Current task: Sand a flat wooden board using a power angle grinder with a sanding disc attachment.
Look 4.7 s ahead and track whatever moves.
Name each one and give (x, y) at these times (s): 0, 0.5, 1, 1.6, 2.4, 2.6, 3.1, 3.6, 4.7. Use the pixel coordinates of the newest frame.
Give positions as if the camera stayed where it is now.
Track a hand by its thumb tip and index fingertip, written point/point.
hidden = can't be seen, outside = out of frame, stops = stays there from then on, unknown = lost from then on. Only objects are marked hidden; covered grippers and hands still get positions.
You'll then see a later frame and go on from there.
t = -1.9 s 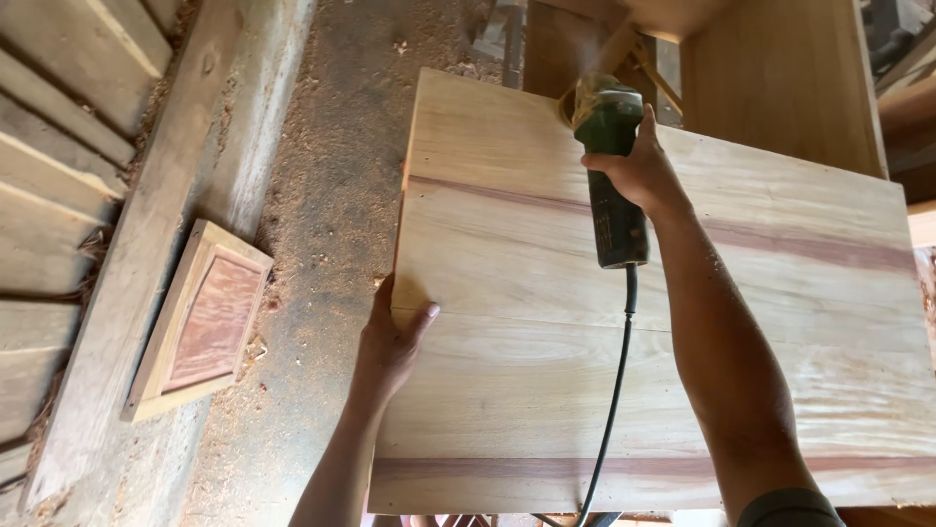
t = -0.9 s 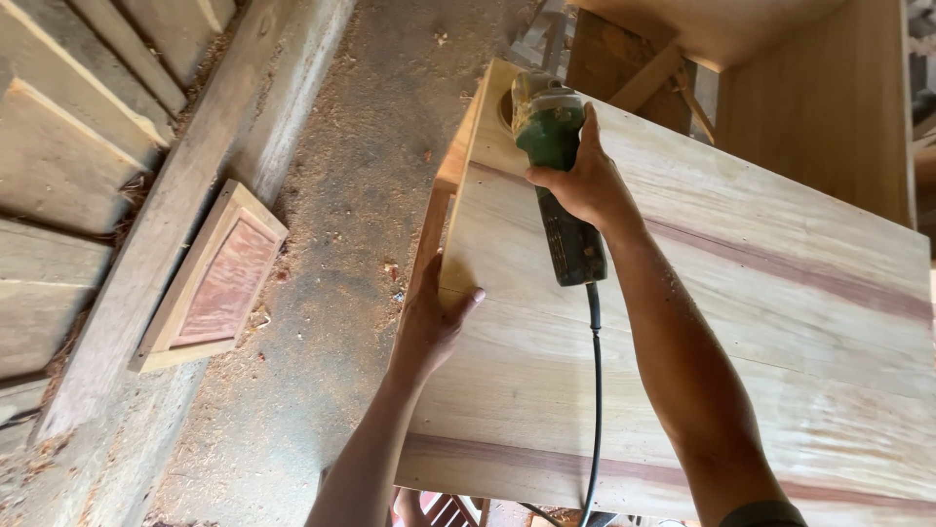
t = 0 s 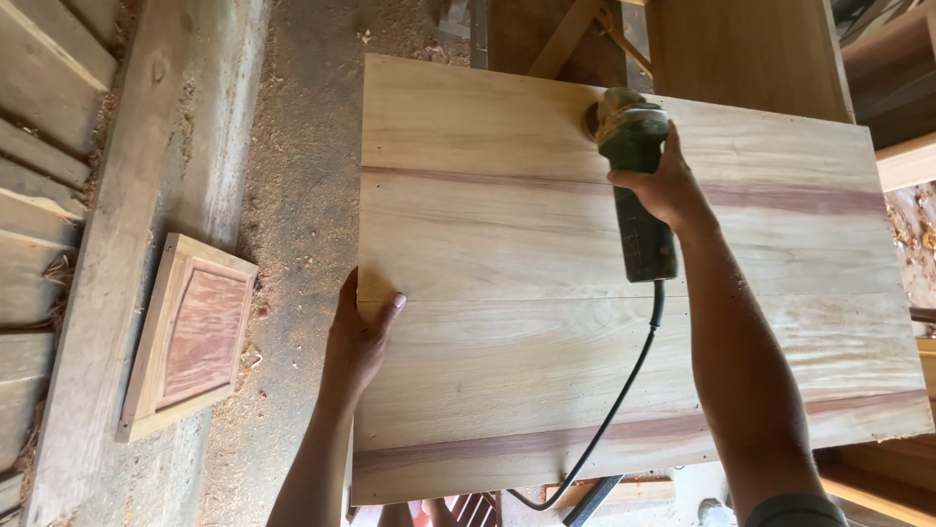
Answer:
green corded angle grinder: (638, 181) (644, 200) (497, 179) (426, 201) (609, 210) (640, 213) (724, 232) (657, 239) (418, 222)
left hand: (402, 295)/(363, 266) (395, 296)/(355, 271) (392, 285)/(346, 261) (389, 286)/(360, 264) (402, 288)/(363, 260) (404, 290)/(362, 258) (399, 290)/(361, 259) (397, 283)/(357, 256) (387, 279)/(354, 252)
right hand: (611, 180)/(668, 119) (620, 192)/(681, 146) (466, 184)/(522, 107) (400, 209)/(453, 118) (581, 212)/(643, 144) (613, 212)/(676, 150) (696, 226)/(753, 182) (632, 235)/(683, 180) (389, 234)/(437, 140)

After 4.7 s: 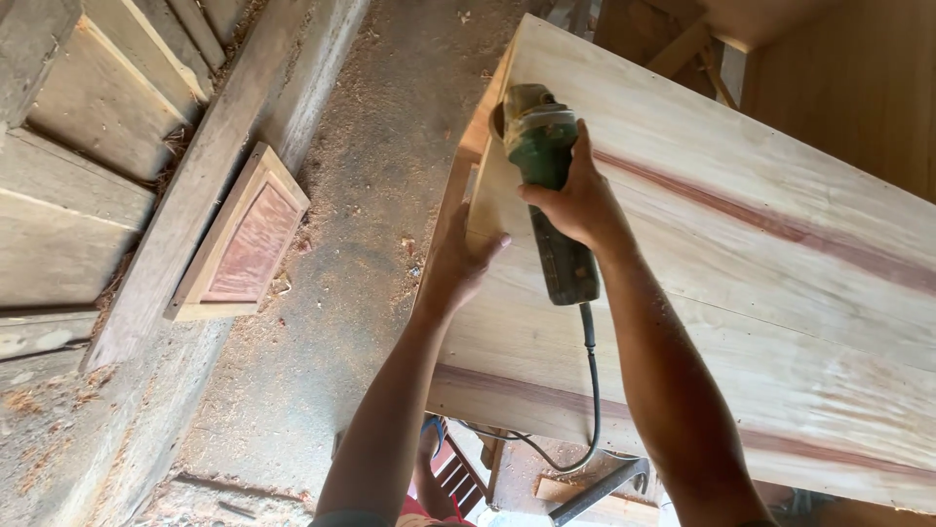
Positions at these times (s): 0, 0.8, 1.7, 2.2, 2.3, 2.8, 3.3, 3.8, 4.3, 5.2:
green corded angle grinder: (551, 192) (700, 268) (824, 310) (725, 272) (699, 257) (554, 199) (585, 222) (706, 278) (795, 320) (648, 265)
left hand: (507, 236)/(477, 205) (519, 246)/(480, 214) (521, 248)/(484, 214) (513, 248)/(470, 212) (508, 257)/(460, 217) (487, 283)/(443, 244) (490, 287)/(451, 247) (502, 291)/(461, 249) (503, 297)/(474, 260) (495, 286)/(455, 247)
right hand: (523, 195)/(593, 121) (673, 260)/(752, 207) (799, 298)/(862, 271) (700, 264)/(770, 215) (672, 250)/(740, 195) (528, 203)/(582, 124) (556, 224)/(611, 149) (682, 271)/(739, 216) (772, 307)/(827, 279) (620, 262)/(674, 203)

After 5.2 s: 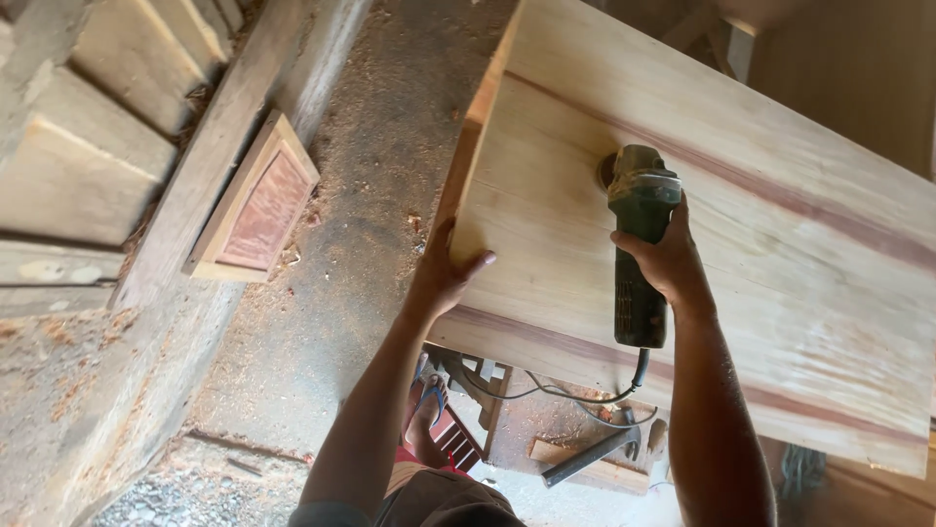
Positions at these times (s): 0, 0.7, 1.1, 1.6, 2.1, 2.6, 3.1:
green corded angle grinder: (642, 243) (528, 195) (585, 214) (532, 226) (542, 247) (532, 257) (641, 302)
left hand: (494, 255)/(457, 219) (486, 254)/(448, 214) (489, 253)/(449, 214) (486, 250)/(449, 213) (445, 222)/(450, 212) (449, 221)/(463, 212) (455, 227)/(462, 215)
right hand: (615, 238)/(670, 185) (505, 197)/(559, 124) (556, 212)/(602, 149) (507, 229)/(554, 153) (515, 253)/(570, 173) (509, 264)/(579, 189) (613, 301)/(689, 243)

